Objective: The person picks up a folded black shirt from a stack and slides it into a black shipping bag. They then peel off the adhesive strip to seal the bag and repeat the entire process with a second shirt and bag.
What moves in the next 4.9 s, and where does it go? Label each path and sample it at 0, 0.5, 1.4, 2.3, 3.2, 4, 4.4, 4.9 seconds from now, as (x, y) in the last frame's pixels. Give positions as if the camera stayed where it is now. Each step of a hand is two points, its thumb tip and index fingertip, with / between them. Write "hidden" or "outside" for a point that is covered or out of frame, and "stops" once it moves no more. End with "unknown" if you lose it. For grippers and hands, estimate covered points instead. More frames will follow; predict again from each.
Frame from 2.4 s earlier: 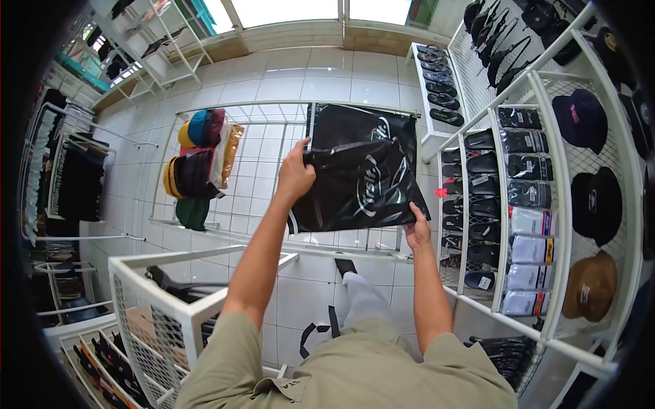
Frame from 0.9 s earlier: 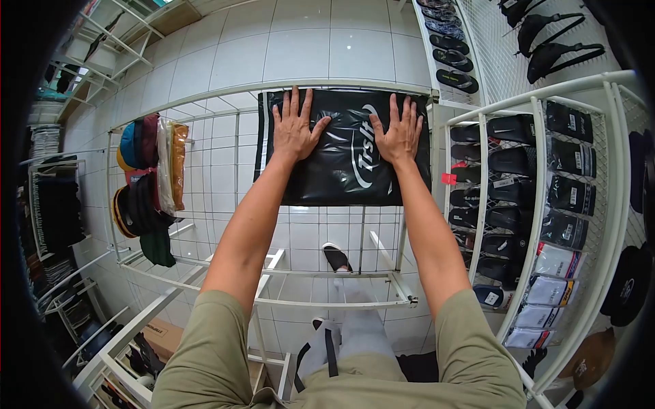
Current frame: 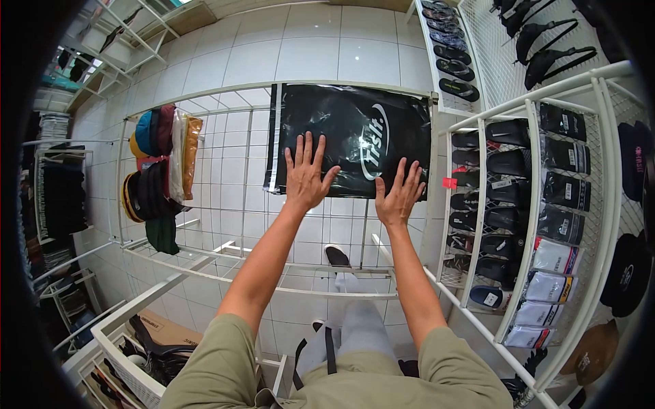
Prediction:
left hand: (337, 168)/(323, 137) (306, 307)/(280, 281) outside unknown
right hand: (378, 178)/(405, 159) (327, 284)/(340, 257) outside unknown

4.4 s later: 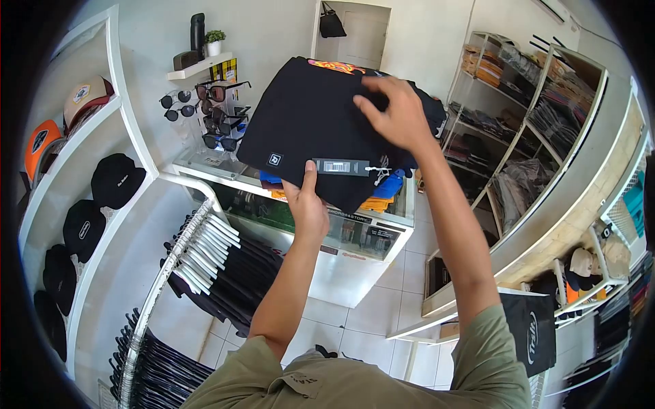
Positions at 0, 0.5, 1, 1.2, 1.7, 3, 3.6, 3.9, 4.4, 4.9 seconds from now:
folded black shirt with hang tag: (319, 138) (349, 168) (495, 363) outside hidden hidden hidden hidden hidden hidden
black shipping bag with white logo: (528, 331) (528, 331) (528, 331) (528, 331) (528, 331) (528, 331) (529, 344) (535, 353) (525, 354) outside
left hand: (309, 162)/(296, 148) (311, 189)/(307, 176) (495, 342)/(502, 331) outside/(509, 406) unknown
right hand: (353, 104)/(369, 82) (402, 152)/(409, 142) (517, 390)/(518, 388) outside unknown

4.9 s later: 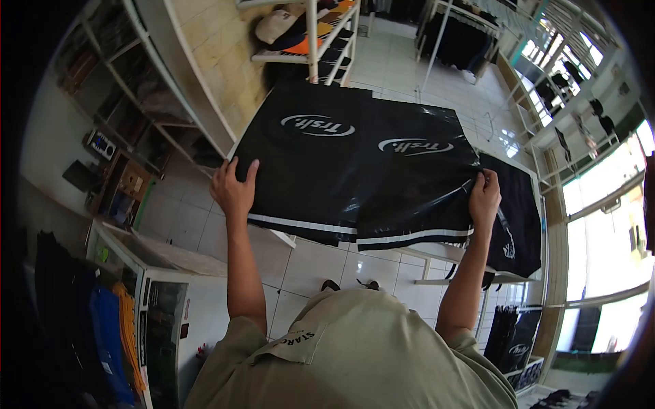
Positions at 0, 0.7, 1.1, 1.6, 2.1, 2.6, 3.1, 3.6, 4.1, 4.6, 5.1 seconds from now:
folded black shirt with hang tag: (515, 217) (515, 217) (503, 218) (505, 226) (518, 235) (527, 228) (531, 238) (508, 260) (484, 270) (479, 258) (470, 256)
black shipping bag with white logo: (418, 174) (452, 199) (468, 203) (458, 198) (451, 199) (451, 199) (443, 195) (435, 184) (446, 177) (456, 181) (449, 191)
left hand: (255, 165)/(235, 159) (244, 159)/(231, 152) (437, 241)/(438, 214) (451, 274)/(457, 234) (499, 269)/(513, 267) (526, 276)/(537, 263) (426, 242)/(430, 231) (452, 213)/(445, 211) (465, 205)/(456, 204) (473, 216)/(462, 213) (414, 255)/(406, 215)
right hand: (482, 173)/(483, 170) (494, 224)/(504, 218) (532, 243)/(542, 245) (548, 246)/(552, 249) (548, 269)/(554, 260) (523, 277)/(536, 259) (550, 280)/(560, 270) (539, 325)/(549, 318) (518, 324)/(527, 316) (495, 320)/(511, 304) (493, 320)/(508, 305)

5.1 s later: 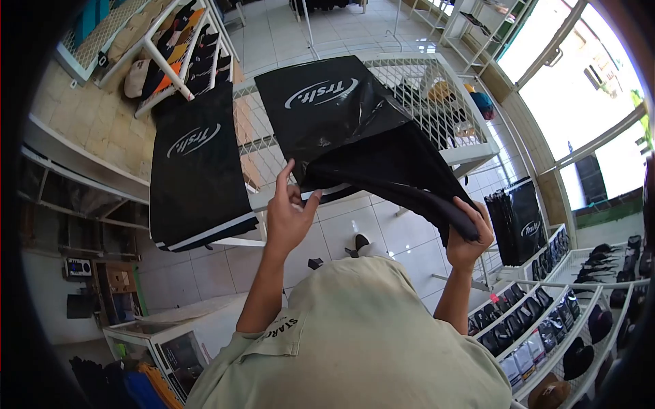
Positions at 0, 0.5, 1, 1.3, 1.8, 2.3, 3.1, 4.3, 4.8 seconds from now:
folded black shirt with hang tag: (389, 167) (354, 159) (347, 148) (354, 166) (365, 156) (357, 161) (344, 140) hidden hidden
black shipping bag with white logo: (330, 118) (308, 120) (306, 115) (313, 120) (309, 123) (315, 126) (332, 97) (350, 127) (362, 142)
left hand: (323, 198)/(293, 165) (319, 196)/(284, 158) (319, 195)/(283, 160) (318, 201)/(283, 165) (318, 206)/(281, 173) (314, 207)/(279, 178) (291, 147)/(273, 122) (299, 154)/(272, 147) (304, 167)/(282, 146)
right hand: (450, 221)/(456, 197) (391, 188)/(387, 160) (346, 146)/(370, 112) (381, 153)/(405, 123) (348, 173)/(340, 161) (409, 130)/(412, 130) (413, 132)/(416, 136) (399, 116)/(410, 110) (398, 124)/(416, 101)

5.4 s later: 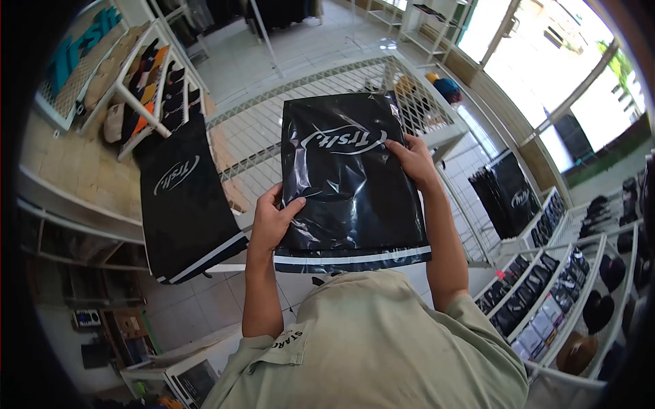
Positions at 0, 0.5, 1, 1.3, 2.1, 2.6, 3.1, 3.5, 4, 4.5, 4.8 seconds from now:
black shipping bag with white logo: (350, 184) (451, 212) (502, 211) (515, 194) (512, 192) (511, 192) (510, 192) (510, 192) hidden hidden hidden
left hand: (304, 201)/(302, 190) (420, 200)/(426, 187) (504, 182)/(510, 181) (524, 163)/(528, 163) (490, 182)/(503, 183) (491, 194)/(504, 184) (487, 212)/(493, 191) (459, 199)/(460, 181) (243, 258)/(227, 246) (176, 406)/(164, 407) outside
right hand: (386, 143)/(383, 144) (498, 217)/(496, 210) (514, 243)/(510, 238) (522, 230)/(521, 229) (516, 230)/(511, 230) (516, 232)/(509, 231) (491, 224)/(487, 223) (480, 189)/(476, 187) (263, 226)/(261, 222) (165, 363)/(162, 363) outside

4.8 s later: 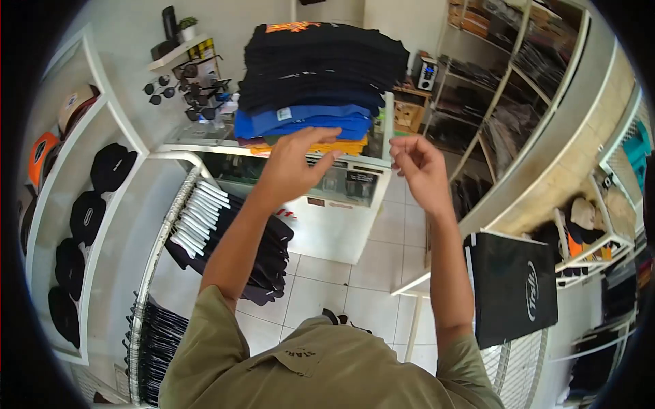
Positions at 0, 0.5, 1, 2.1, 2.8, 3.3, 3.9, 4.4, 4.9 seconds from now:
folded black shirt with orange graphic: (322, 33) (322, 33) (322, 33) (316, 33) (324, 26) (285, 70) (282, 85) (388, 191) (483, 399)
left hand: (335, 151)/(334, 129) (302, 50)/(301, 29) (296, 48)/(294, 37) (272, 44)/(283, 36) (268, 20)/(273, 12) (214, 98)/(252, 79) (229, 93)/(237, 84) (332, 144)/(345, 138) (508, 358)/(507, 355)
right hand: (394, 150)/(391, 143) (410, 44)/(414, 47) (365, 47)/(375, 33) (349, 37)/(352, 36) (370, 40)/(367, 29) (346, 96)/(324, 65) (293, 54)/(317, 31) (432, 196)/(446, 184) outside

